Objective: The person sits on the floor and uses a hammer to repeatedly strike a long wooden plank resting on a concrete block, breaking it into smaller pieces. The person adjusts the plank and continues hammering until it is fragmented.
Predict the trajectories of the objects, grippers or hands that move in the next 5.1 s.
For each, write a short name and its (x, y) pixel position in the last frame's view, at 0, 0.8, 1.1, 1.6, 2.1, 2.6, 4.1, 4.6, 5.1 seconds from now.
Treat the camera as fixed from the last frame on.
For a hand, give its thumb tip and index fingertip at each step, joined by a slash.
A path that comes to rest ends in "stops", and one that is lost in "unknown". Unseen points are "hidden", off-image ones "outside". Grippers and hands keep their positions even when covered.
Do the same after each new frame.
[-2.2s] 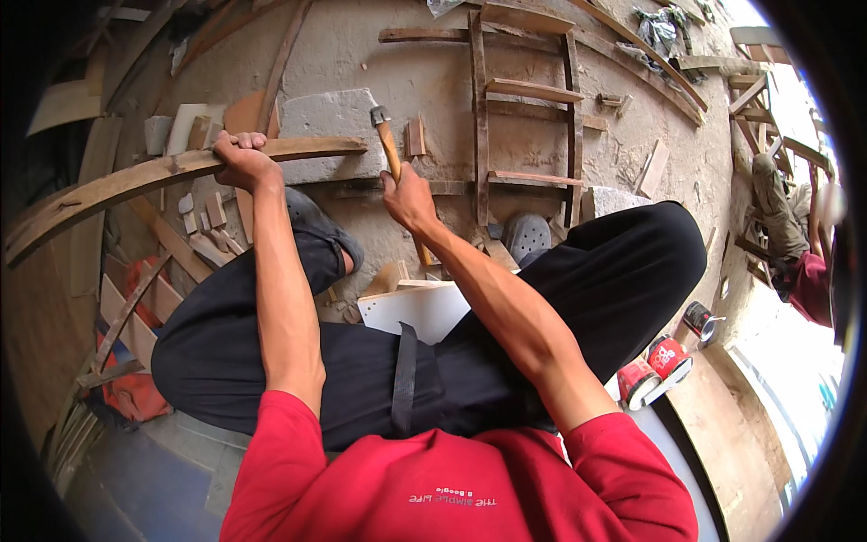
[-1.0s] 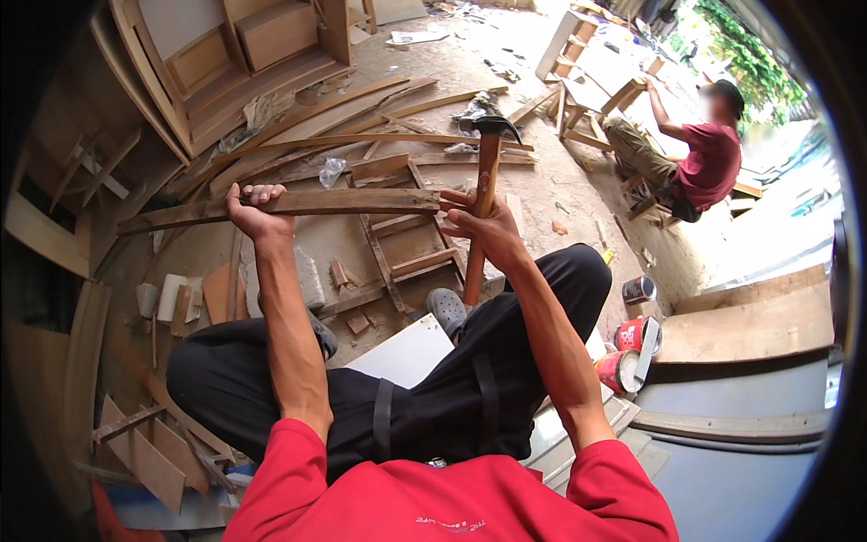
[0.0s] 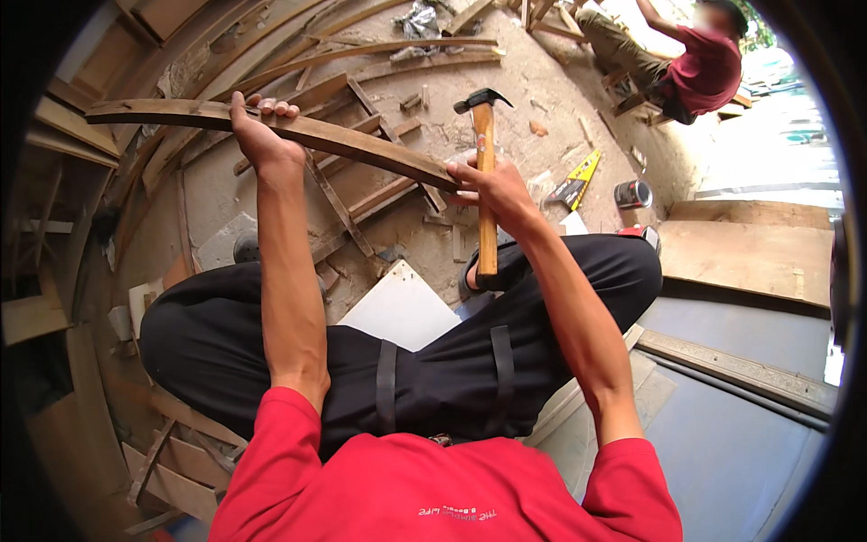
claw hammer with wooden handle: (485, 173) (488, 163) (466, 165) (453, 168) (469, 162) (470, 168) (348, 228) (323, 228) (322, 224)
long curved wooden plank: (278, 126) (305, 144) (288, 165) (300, 174) (258, 164) (248, 153) (169, 236) stops
left hand: (234, 96)/(255, 103) (213, 107)/(234, 102) (217, 121)/(226, 127) (234, 165)/(259, 162) (207, 146)/(218, 161) (188, 141)/(209, 137) (179, 208)/(188, 218) (166, 213)/(176, 225) (161, 221)/(173, 231)
right hand: (452, 165)/(461, 173) (455, 175)/(462, 164) (428, 189)/(437, 174) (420, 158)/(421, 157) (445, 138)/(442, 143) (439, 154)/(441, 152) (332, 222)/(345, 231) (310, 223)/(322, 228) (310, 228)/(321, 228)

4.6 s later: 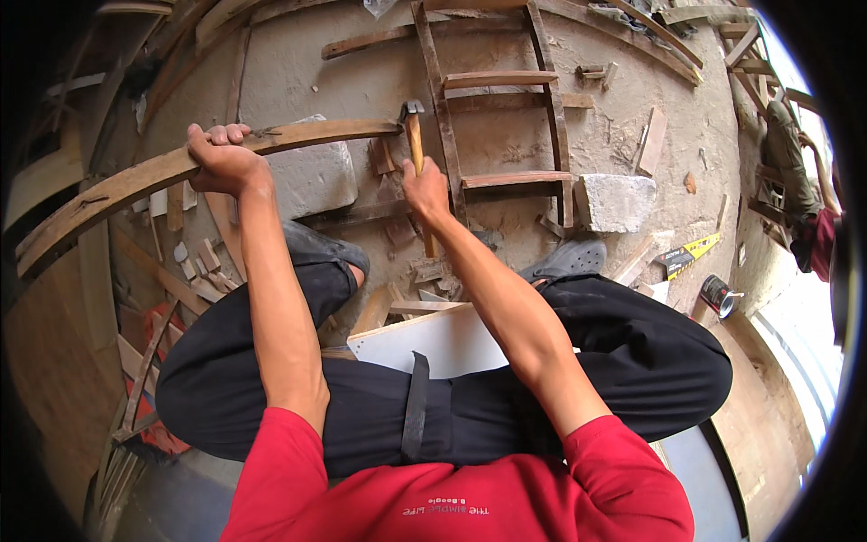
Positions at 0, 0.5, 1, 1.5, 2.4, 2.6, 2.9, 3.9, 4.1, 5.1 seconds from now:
claw hammer with wooden handle: (420, 172) (421, 167) (416, 173) (421, 165) (412, 169) (418, 169) (503, 121) (804, 361) (798, 362) (780, 337)
long curved wooden plank: (206, 154) (203, 158) (194, 158) (195, 156) (199, 164) (190, 169) (191, 190) (494, 212) (558, 218) (539, 210)
left hand: (195, 126)/(210, 147) (187, 134)/(204, 150) (185, 129)/(201, 147) (182, 133)/(198, 150) (178, 144)/(193, 159) (178, 141)/(197, 151) (156, 182)/(179, 182) (126, 156)/(147, 172) (124, 142)/(146, 147) (137, 135)/(168, 122)
right hand: (407, 160)/(419, 169) (405, 167)/(418, 169) (401, 162)/(413, 169) (405, 162)/(414, 168) (397, 162)/(406, 169) (402, 164)/(416, 172) (473, 115)/(493, 135) (792, 358)/(796, 339) (789, 355)/(792, 336) (761, 329)/(775, 308)

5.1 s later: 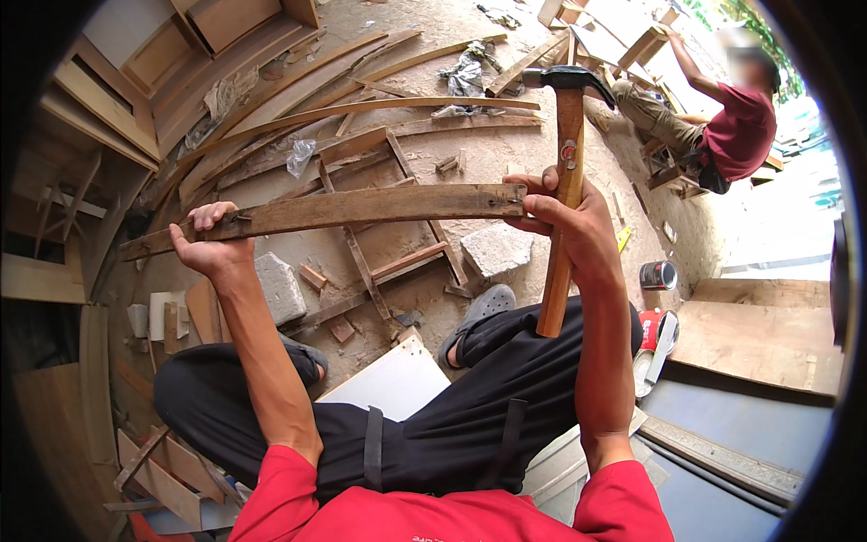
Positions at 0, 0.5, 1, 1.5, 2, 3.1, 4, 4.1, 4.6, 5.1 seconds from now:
claw hammer with wooden handle: (568, 190) (562, 187) (535, 207) (405, 243) (375, 232) (367, 261) (371, 261) (387, 254) (546, 182) (561, 190)
long curved wooden plank: (318, 210) (296, 215) (271, 217) (251, 208) (309, 168) (269, 292) (258, 295) (269, 276) (524, 164) (543, 179)
left hand: (172, 226)/(191, 219) (172, 228)/(199, 211) (178, 227)/(215, 197) (205, 200)/(252, 188) (357, 210)/(361, 224) (273, 299)/(263, 303) (274, 304)/(269, 314) (285, 290)/(283, 299) (479, 232)/(477, 241) (373, 245)/(354, 260)
right hand: (529, 197)/(543, 181) (521, 203)/(532, 185) (505, 208)/(516, 208) (375, 284)/(394, 257) (339, 239)/(352, 240) (344, 257)/(358, 263) (344, 265)/(362, 270) (356, 259)/(372, 262) (508, 164)/(530, 167) (531, 182)/(541, 177)

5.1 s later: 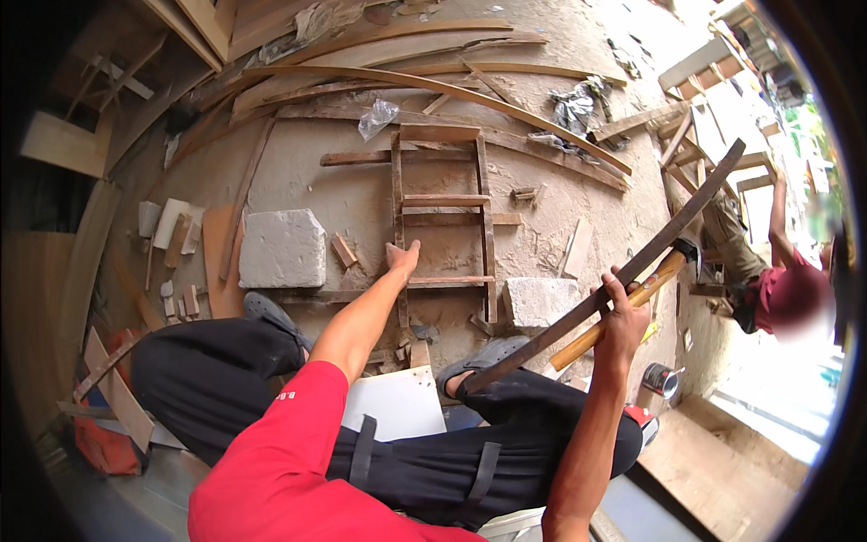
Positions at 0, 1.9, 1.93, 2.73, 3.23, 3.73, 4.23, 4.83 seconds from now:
claw hammer with wooden handle: (634, 298) (572, 299) (573, 301) (488, 270) (436, 261) (471, 307) (436, 298) (416, 290)
long curved wooden plank: (623, 278) (550, 287) (553, 288) (465, 256) (430, 243) (381, 251) (378, 244) (377, 252)
ladder-like wooden chair frame: (443, 217) (454, 124) stops
large flat grey concrete block: (283, 249) (287, 247) (289, 246) (318, 247) stops
left hand: (416, 240)/(390, 246) (291, 249)/(250, 233) (289, 248)/(249, 233) (319, 253)/(284, 232) (368, 273)/(357, 276) (332, 272)/(315, 259) (346, 259)/(341, 236) (356, 264)/(352, 249)
right hand: (612, 277)/(621, 273) (563, 264)/(549, 261) (563, 264)/(550, 261) (482, 242)/(488, 253) (419, 234)/(433, 252) (471, 278)/(468, 288) (421, 289)/(430, 300) (400, 280)/(411, 290)

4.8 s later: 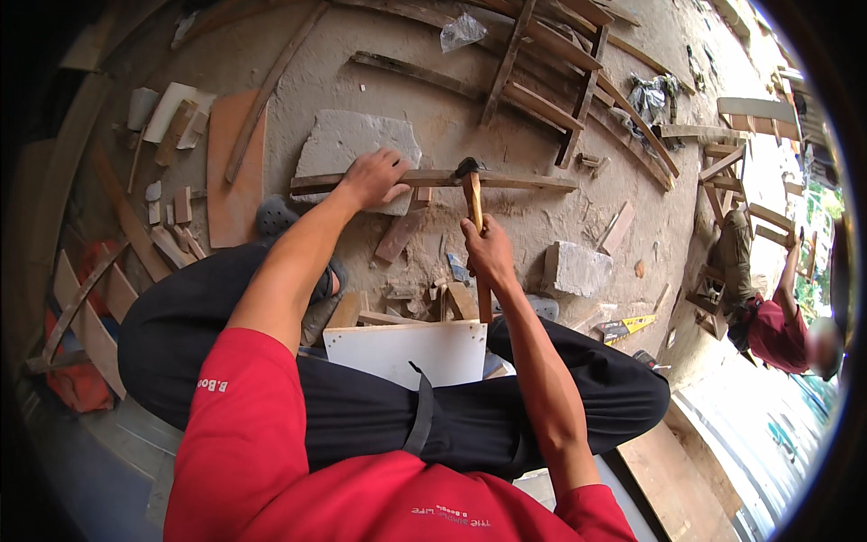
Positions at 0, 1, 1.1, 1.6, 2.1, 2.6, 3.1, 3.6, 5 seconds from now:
claw hammer with wooden handle: (478, 233) (480, 230) (482, 232) (473, 236) (474, 235) (476, 231) (460, 222) (457, 219) (471, 207)
left hand: (405, 186)/(403, 168) (399, 185)/(406, 162) (397, 186)/(406, 163) (397, 192)/(393, 165) (388, 193)/(359, 174) (390, 182)/(357, 170) (393, 169)/(355, 161) stops
right hand: (465, 219)/(471, 231) (468, 215)/(472, 229) (470, 217)/(474, 231) (461, 222)/(464, 231) (464, 220)/(466, 229) (466, 217)/(473, 225) (453, 204)/(458, 216) (447, 205)/(455, 212) (454, 201)/(460, 209)

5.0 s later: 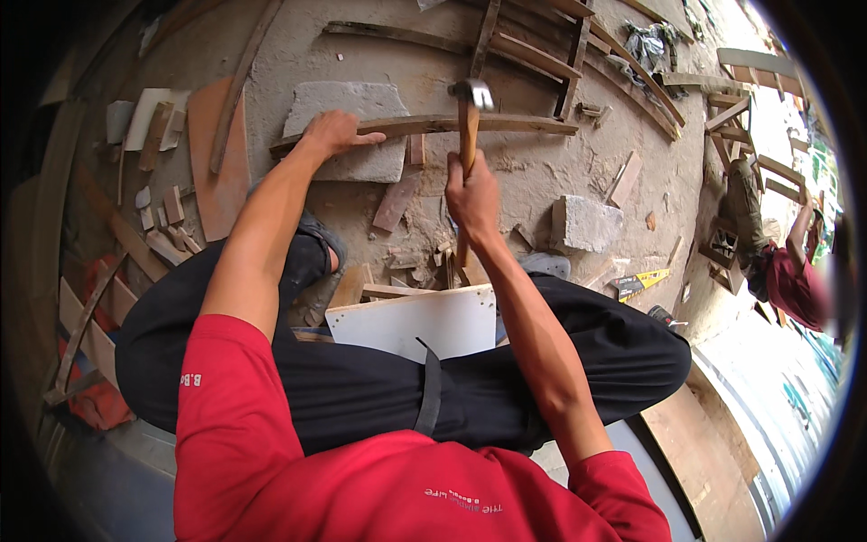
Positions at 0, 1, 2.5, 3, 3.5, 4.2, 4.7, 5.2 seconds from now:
claw hammer with wooden handle: (467, 165) (457, 193) (471, 163) (470, 153) (561, 186) (606, 243) (576, 220) (575, 194)
long curved wooden plank: (423, 125) (423, 121) (421, 125) (421, 126) (437, 126) (452, 110) (486, 96) (544, 86)
left hand: (382, 140)/(344, 135) (384, 140)/(347, 132) (385, 142)/(349, 134) (385, 142)/(350, 132) (389, 150)/(355, 134) (404, 125)/(376, 97) (440, 116)/(408, 68) (509, 100)/(498, 37)
right hand: (449, 161)/(457, 169) (445, 180)/(454, 190) (451, 158)/(457, 169) (447, 155)/(457, 162) (541, 176)/(551, 198) (602, 207)/(593, 236) (576, 203)/(561, 223) (573, 186)/(584, 169)

